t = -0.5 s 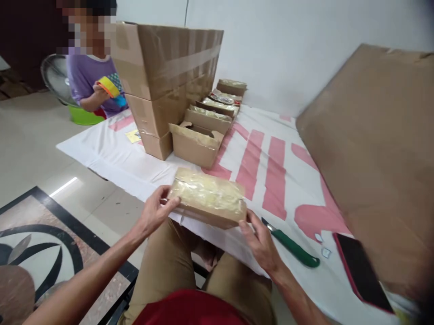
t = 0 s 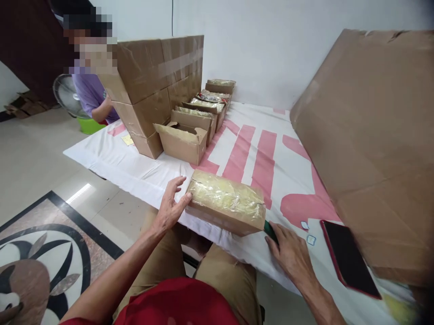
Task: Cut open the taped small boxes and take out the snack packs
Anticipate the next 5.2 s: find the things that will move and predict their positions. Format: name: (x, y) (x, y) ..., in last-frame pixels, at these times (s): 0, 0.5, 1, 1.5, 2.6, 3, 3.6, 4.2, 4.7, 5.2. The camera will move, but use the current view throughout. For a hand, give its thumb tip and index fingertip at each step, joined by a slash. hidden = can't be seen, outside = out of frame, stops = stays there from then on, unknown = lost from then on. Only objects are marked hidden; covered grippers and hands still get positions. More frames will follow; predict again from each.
green utility knife: (271, 233) (306, 221) (219, 186) (220, 188) (278, 204) (297, 210) (276, 236) stops
left hand: (190, 193)/(187, 179) (196, 192)/(201, 178) (195, 196)/(201, 177) (194, 197)/(201, 178) (193, 194)/(200, 179) (187, 179)/(186, 165) (162, 163)/(160, 158) (187, 203)/(184, 199) (185, 207)/(184, 211) (185, 207)/(185, 211)
right hand: (271, 234)/(268, 224) (301, 226)/(296, 218) (220, 187)/(217, 186) (225, 190)/(229, 193) unknown

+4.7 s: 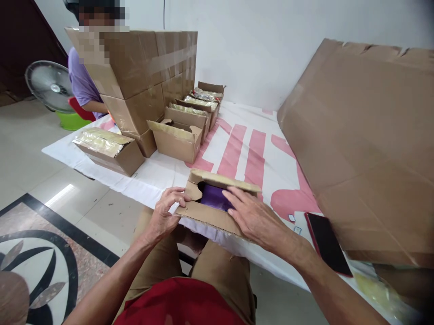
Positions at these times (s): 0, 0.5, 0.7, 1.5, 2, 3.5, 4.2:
purple soft pack: (215, 197) (213, 196) (210, 196) (243, 175) (230, 150) (162, 154) (171, 154)
left hand: (183, 205)/(182, 209) (183, 205)/(184, 209) (181, 204)/(184, 208) (176, 189)/(171, 169) (199, 153)/(183, 115) (153, 167)/(154, 147) (162, 164)/(163, 153)
right hand: (232, 205)/(221, 192) (226, 195)/(225, 197) (221, 195)/(220, 202) (264, 162)/(260, 166) (259, 152)/(251, 126) (173, 160)/(173, 153) (178, 141)/(176, 132)

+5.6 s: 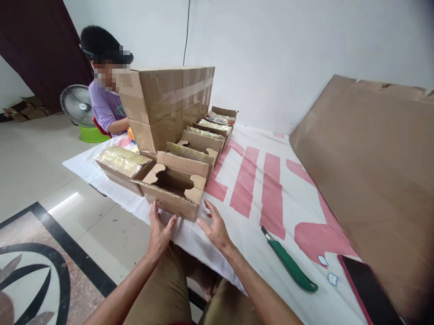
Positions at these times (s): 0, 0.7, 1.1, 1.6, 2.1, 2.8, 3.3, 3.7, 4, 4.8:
small cardboard box with yellow tape: (174, 186) (192, 164) (193, 160) stops
small cardboard box with yellow tape: (124, 169) (124, 169) (124, 169) (130, 169) (185, 203) (244, 231) (243, 230) (235, 230) (235, 230) (238, 229)
green utility knife: (290, 263) (290, 263) (290, 263) (290, 263) (290, 263) (288, 268) (334, 264) (243, 222) (236, 219) (279, 235)
left hand: (174, 216)/(155, 202) (196, 179)/(179, 169) (198, 185)/(192, 172) (99, 156)/(95, 156) (161, 203)/(152, 198) (210, 214)/(206, 196) (212, 218)/(218, 204) (211, 220)/(219, 201) (211, 221)/(219, 200) (208, 219)/(215, 202)
right hand: (198, 220)/(203, 201) (204, 181)/(211, 168) (208, 182)/(212, 175) (146, 191)/(147, 175) (206, 239)/(213, 217) (289, 268)/(287, 257) (331, 272)/(323, 261) (251, 226)/(243, 214) (246, 222)/(239, 213) (277, 237)/(286, 235)

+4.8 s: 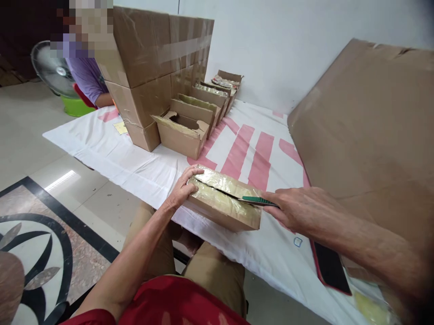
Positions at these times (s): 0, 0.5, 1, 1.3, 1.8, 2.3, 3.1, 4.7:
small cardboard box with yellow tape: (223, 199) (224, 200) (225, 201) (227, 202) (222, 206) (229, 200) (225, 200) (208, 196)
green utility knife: (256, 200) (264, 221) (272, 241) stops
white snack pack with brown squares: hidden hidden hidden hidden (221, 205) (221, 205) (217, 192) (141, 230)
left hand: (194, 189)/(203, 174) (196, 187)/(197, 164) (194, 193)/(190, 180) (197, 193)/(194, 185) (184, 196)/(192, 191) (205, 204)/(205, 203) (200, 203)/(194, 184) (106, 200)/(145, 198)

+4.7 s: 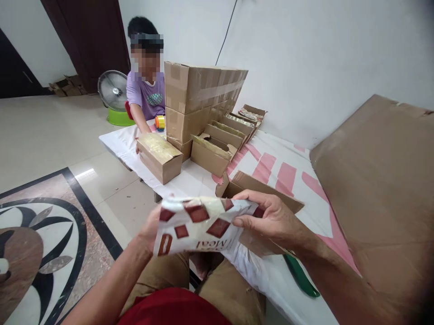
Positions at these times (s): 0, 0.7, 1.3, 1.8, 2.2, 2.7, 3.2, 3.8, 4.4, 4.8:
small cardboard box with yellow tape: (261, 208) (254, 218) (276, 217) (281, 219) stops
white snack pack with brown squares: (202, 225) (163, 174) (195, 182) (238, 125) (215, 149) (214, 173) (205, 160) (205, 159) (220, 164) (220, 164)
left hand: (172, 197)/(192, 202) (153, 188)/(147, 178) (180, 193)/(177, 182) (205, 139)/(197, 123) (190, 147)/(186, 144) (198, 172)/(198, 161) (196, 177)/(190, 162) (185, 171)/(186, 160) (202, 190)/(202, 179) (242, 215)/(240, 191)
right hand: (230, 219)/(229, 210) (209, 203)/(206, 171) (229, 197)/(232, 172) (245, 151)/(254, 141) (230, 161)/(235, 154) (218, 184)/(221, 179) (210, 169)/(213, 169) (209, 171)/(213, 171) (203, 214)/(200, 205) (311, 293)/(334, 279)

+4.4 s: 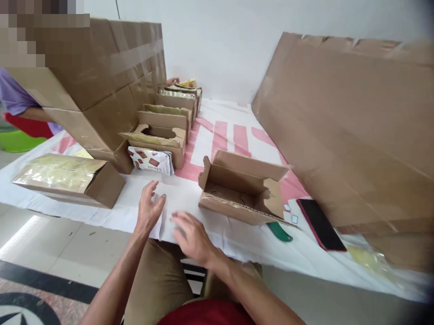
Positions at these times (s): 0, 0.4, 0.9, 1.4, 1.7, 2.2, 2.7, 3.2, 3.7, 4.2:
small cardboard box with yellow tape: (242, 189) (242, 189) (247, 192) (280, 79) (163, 182) (156, 173) (144, 171) stops
small cardboard box with yellow tape: (70, 179) (70, 179) (70, 179) (70, 179) (70, 179) (70, 179) (70, 179) (74, 180) (68, 244) (127, 234)
left hand: (163, 195)/(158, 183) (210, 208)/(200, 181) (215, 197)/(210, 191) (164, 113)/(134, 76) (126, 200)/(118, 188) (146, 197)/(127, 190) (111, 206)/(91, 195) (30, 174)/(32, 174) (19, 263)/(19, 262) (91, 247)/(82, 247)
right hand: (171, 227)/(164, 220) (289, 248)/(301, 225) (274, 214)/(274, 196) (338, 138)/(355, 88) (198, 199)/(204, 173) (176, 193)/(184, 175) (178, 211)/(175, 204) (101, 216)/(103, 188) (120, 283)/(124, 241) (189, 197)/(183, 198)

